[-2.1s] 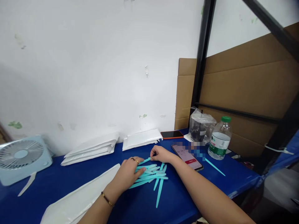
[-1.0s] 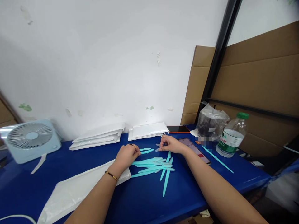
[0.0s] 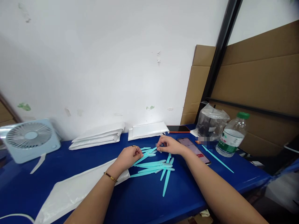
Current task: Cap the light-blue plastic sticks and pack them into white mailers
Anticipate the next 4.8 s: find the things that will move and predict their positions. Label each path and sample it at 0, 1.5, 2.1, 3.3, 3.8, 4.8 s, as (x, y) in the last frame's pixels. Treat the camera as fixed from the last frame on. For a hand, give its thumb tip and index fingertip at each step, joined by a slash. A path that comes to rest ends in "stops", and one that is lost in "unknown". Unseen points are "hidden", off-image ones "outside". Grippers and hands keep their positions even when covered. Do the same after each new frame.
light-blue plastic stick: (143, 174) (143, 174) (143, 174) (143, 174) (143, 174) (151, 167)
light-blue plastic stick: hidden hidden hidden (151, 160) (145, 155) hidden
left hand: (143, 155)/(140, 157) (151, 168)/(148, 165) (141, 156)/(139, 154) (145, 160)/(143, 161) (140, 154)/(138, 160) (149, 169)/(144, 169)
right hand: (158, 149)/(158, 147) (166, 157)/(166, 155) (165, 153)/(165, 152) (164, 160)/(163, 159) (166, 153)/(166, 153) (164, 167)/(163, 164)

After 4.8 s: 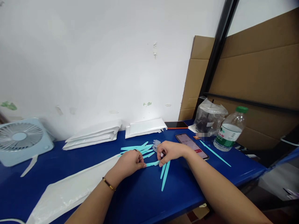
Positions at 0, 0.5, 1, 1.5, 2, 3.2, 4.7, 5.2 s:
light-blue plastic stick: (165, 174) (165, 174) (165, 174) (163, 178) (139, 154) hidden hidden hidden
light-blue plastic stick: (164, 167) (165, 163) (151, 158) (143, 155) hidden hidden hidden hidden
light-blue plastic stick: (149, 165) (140, 154) hidden hidden hidden hidden hidden hidden
clear plastic cap: (170, 157) (170, 157) (170, 157) (168, 161) (165, 152) hidden hidden hidden
left hand: (146, 167)/(141, 167) (142, 155)/(139, 155) (146, 158)/(145, 156) (146, 157)/(144, 156) (143, 156)/(142, 152) (140, 148)/(142, 152) (141, 153)/(139, 156) (138, 149)/(136, 153)
right hand: (161, 165)/(160, 161) (170, 151)/(167, 148) (164, 158)/(162, 156) (169, 164)/(167, 159) (164, 152)/(164, 148) (161, 144)/(161, 144) (164, 153)/(163, 151) (163, 149)/(162, 147)

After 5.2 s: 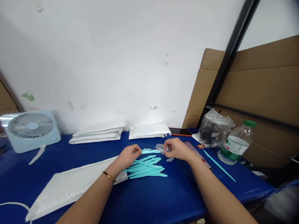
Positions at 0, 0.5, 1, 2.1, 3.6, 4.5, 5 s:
clear plastic cap: hidden hidden hidden hidden (159, 146) (156, 151) hidden
left hand: (142, 150)/(139, 155) (143, 150)/(140, 155) (143, 159)/(142, 161) (144, 160)/(144, 161) (145, 155)/(142, 157) (146, 155)/(143, 158) (145, 163)/(143, 159)
right hand: (166, 154)/(166, 152) (161, 154)/(161, 153) (168, 161)/(167, 159) (157, 160)/(155, 158) (164, 149)/(164, 148) (158, 154)/(159, 154) (165, 150)/(163, 150)

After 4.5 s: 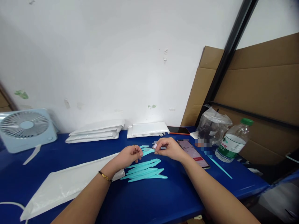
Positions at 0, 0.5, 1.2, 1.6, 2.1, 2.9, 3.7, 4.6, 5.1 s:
clear plastic cap: hidden (160, 147) (156, 142) (154, 145) hidden hidden hidden hidden hidden
clear plastic cap: hidden hidden hidden hidden (166, 150) (160, 150) (159, 151) (153, 157) hidden
left hand: (144, 154)/(141, 156) (143, 162)/(141, 158) (139, 148)/(138, 152) (140, 148)/(139, 153) (143, 161)/(142, 159) (139, 157)/(140, 160) (141, 160)/(140, 161) (141, 159)/(141, 164) (148, 161)/(146, 164)
right hand: (156, 153)/(157, 153) (163, 149)/(162, 148) (160, 142)/(157, 143) (157, 145)/(154, 145) (168, 151)/(164, 149) (164, 150)/(161, 152) (164, 150)/(161, 151) (156, 159)/(154, 158) (158, 148)/(156, 149)

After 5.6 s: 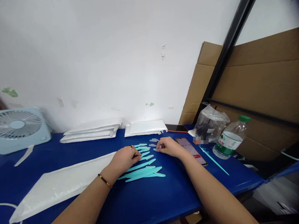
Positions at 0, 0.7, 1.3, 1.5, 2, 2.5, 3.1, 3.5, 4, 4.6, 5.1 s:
clear plastic cap: (156, 150) (154, 153) (153, 153) (153, 152) (153, 154) (153, 154) (152, 155) (150, 156) hidden hidden hidden
left hand: (140, 157)/(140, 158) (141, 161)/(141, 158) (140, 157)/(142, 152) (139, 157)/(141, 153) (138, 157)/(141, 154) (137, 157)/(140, 154) (137, 158)/(141, 155) (140, 158)/(143, 154) (140, 156)/(142, 154) (137, 154)/(136, 156) (136, 151)/(139, 149)
right hand: (159, 150)/(158, 150) (156, 155)/(156, 153) (156, 155)/(156, 153) (156, 153)/(156, 153) (155, 155)/(156, 154) (156, 156)/(156, 155) (154, 157)/(153, 156) (153, 155)/(152, 155) (157, 143)/(155, 142) (156, 147)/(152, 147) (165, 143)/(160, 144)

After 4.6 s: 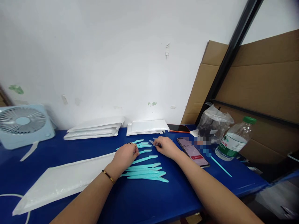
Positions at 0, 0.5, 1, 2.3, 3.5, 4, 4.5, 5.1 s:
light-blue plastic stick: hidden hidden hidden hidden hidden (145, 156) (143, 148) (144, 149)
left hand: (138, 153)/(137, 155) (138, 150)/(140, 148) (143, 157)/(144, 156) (138, 156)/(138, 160) (143, 161)/(141, 163) (143, 156)/(140, 160) (140, 146)/(137, 154) (140, 147)/(137, 154)
right hand: (158, 146)/(154, 147) (167, 143)/(162, 144) (163, 146)/(161, 147) (159, 155)/(157, 154) (160, 148)/(161, 148) (165, 149)/(163, 150) (164, 145)/(160, 146) (160, 146)/(157, 148)

